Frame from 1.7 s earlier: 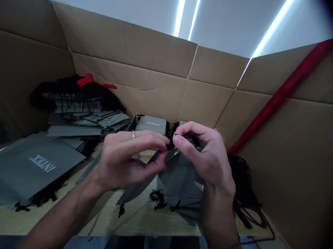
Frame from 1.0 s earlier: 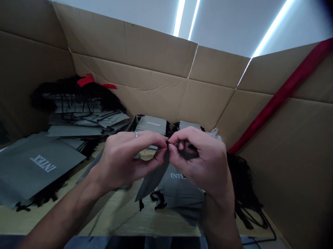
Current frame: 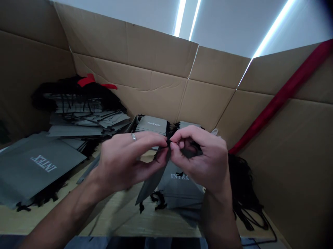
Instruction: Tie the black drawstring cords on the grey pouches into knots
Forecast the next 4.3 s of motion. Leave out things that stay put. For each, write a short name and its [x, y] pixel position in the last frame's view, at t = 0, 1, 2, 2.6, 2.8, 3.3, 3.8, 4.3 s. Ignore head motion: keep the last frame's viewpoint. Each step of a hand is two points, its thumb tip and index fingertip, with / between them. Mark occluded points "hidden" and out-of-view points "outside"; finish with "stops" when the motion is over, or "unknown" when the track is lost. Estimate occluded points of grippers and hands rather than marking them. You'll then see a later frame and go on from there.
grey INTEX drawstring pouch: [152, 180] [154, 176] [156, 168] [161, 162] [164, 164] [156, 173] [153, 180] [155, 172]
left hand: [163, 148]/[169, 147] [173, 148]/[175, 139] [170, 155]/[171, 163] [167, 149]/[169, 150] [168, 149]/[171, 148] [174, 151]/[178, 142] [176, 152]/[172, 144] [177, 150]/[172, 144]
right hand: [174, 147]/[172, 145] [178, 140]/[177, 140] [170, 164]/[174, 157] [172, 161]/[176, 139] [175, 148]/[178, 143] [177, 143]/[176, 144] [179, 140]/[180, 140] [170, 157]/[173, 139]

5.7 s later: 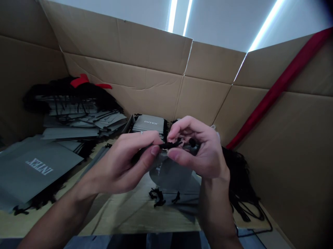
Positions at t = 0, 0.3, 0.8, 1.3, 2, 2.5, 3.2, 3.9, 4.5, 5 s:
grey INTEX drawstring pouch: [165, 173] [167, 172] [155, 199] [149, 169] [143, 176] [159, 188] [139, 180] [136, 203] [152, 198] [141, 208]
left hand: [159, 148]/[157, 161] [162, 151]/[158, 162] [160, 164]/[149, 183] [159, 142]/[156, 157] [161, 141]/[154, 158] [165, 156]/[155, 173] [160, 129]/[153, 147] [162, 135]/[153, 153] [165, 145]/[152, 164] [161, 147]/[149, 167]
right hand: [159, 161]/[168, 140] [156, 158]/[165, 145] [168, 169]/[168, 154] [153, 157]/[158, 133] [155, 154]/[159, 144] [162, 163]/[163, 152] [190, 112]/[178, 117] [168, 148]/[172, 130] [156, 148]/[164, 144] [166, 134]/[165, 145]

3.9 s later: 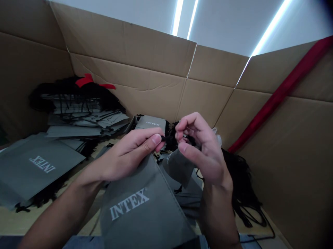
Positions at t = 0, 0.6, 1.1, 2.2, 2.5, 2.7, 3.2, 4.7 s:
grey INTEX drawstring pouch: [140, 204] [157, 199] [148, 210] [152, 211] [140, 207] [128, 196] [126, 202] [113, 163]
left hand: [167, 136]/[157, 154] [169, 147]/[156, 165] [167, 148]/[154, 168] [169, 156]/[172, 170] [162, 145]/[159, 165] [157, 134]/[151, 154] [163, 139]/[156, 156] [95, 163]/[111, 159]
right hand: [173, 150]/[177, 132] [161, 150]/[168, 146] [172, 135]/[170, 147] [172, 152]/[168, 148] [169, 147]/[163, 138] [166, 139]/[166, 128] [162, 141]/[167, 132] [131, 164]/[129, 168]

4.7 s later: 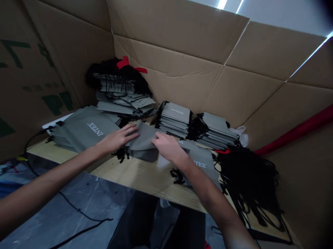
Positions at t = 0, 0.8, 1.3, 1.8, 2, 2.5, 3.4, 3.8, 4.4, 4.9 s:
grey INTEX drawstring pouch: [143, 138] [148, 145] [143, 142] stops
grey INTEX drawstring pouch: [199, 166] [199, 166] [200, 166] [209, 152] [225, 138] [214, 137] [223, 128] [224, 127] [212, 140] [214, 140]
left hand: [129, 136]/[140, 135] [148, 141]/[155, 139] [193, 153]/[194, 146] [198, 143]/[199, 138] [207, 137]/[208, 137] [222, 127]/[214, 133] [211, 122]/[214, 120] [209, 126]/[217, 123] [201, 134]/[204, 134] [201, 134]/[203, 137]
right hand: [157, 143]/[154, 146] [194, 121]/[195, 129] [225, 120]/[223, 130] [228, 123]/[228, 130] [225, 134]/[218, 122] [225, 132]/[225, 132] [219, 124]/[218, 121] [219, 129]/[218, 125] [211, 134]/[210, 131] [211, 134]/[209, 132]

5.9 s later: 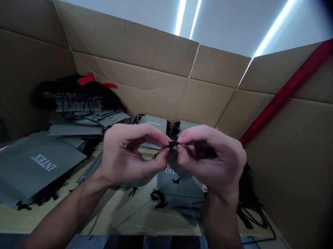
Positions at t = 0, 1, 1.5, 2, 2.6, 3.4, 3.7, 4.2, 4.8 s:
grey INTEX drawstring pouch: [159, 166] [177, 178] [180, 179] [182, 177] [179, 178] [180, 180] [179, 188] [180, 188] [172, 181]
left hand: [168, 148]/[170, 147] [176, 147]/[182, 140] [177, 147]/[182, 136] [176, 147]/[185, 140] [178, 149]/[182, 135] [175, 156]/[173, 166] [173, 163]/[166, 177] [175, 160]/[171, 172] [172, 149]/[174, 158]
right hand: [181, 147]/[180, 146] [181, 139]/[182, 142] [182, 139]/[182, 140] [180, 140]/[181, 143] [179, 135]/[181, 137] [171, 157]/[179, 151] [169, 160]/[177, 155] [172, 162]/[179, 152] [169, 156]/[175, 142]

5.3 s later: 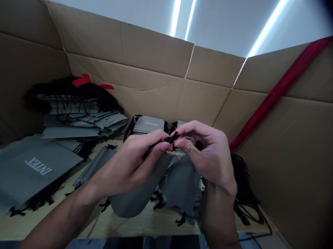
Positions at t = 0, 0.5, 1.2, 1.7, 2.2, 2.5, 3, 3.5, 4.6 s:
grey INTEX drawstring pouch: [153, 181] [154, 180] [171, 186] [177, 182] [182, 204] [177, 202] [172, 181] [170, 180] [147, 180]
left hand: [169, 146]/[169, 155] [170, 145]/[170, 151] [172, 150]/[167, 161] [173, 148]/[170, 159] [175, 161]/[169, 175] [173, 164]/[157, 180] [170, 146]/[169, 153] [169, 142]/[167, 150] [162, 133]/[166, 135]
right hand: [166, 144]/[174, 139] [173, 137]/[175, 140] [169, 141]/[176, 141] [162, 159]/[167, 143] [176, 169]/[177, 154] [176, 165]/[178, 156] [167, 140]/[173, 131] [187, 124]/[184, 129] [167, 136]/[168, 137]

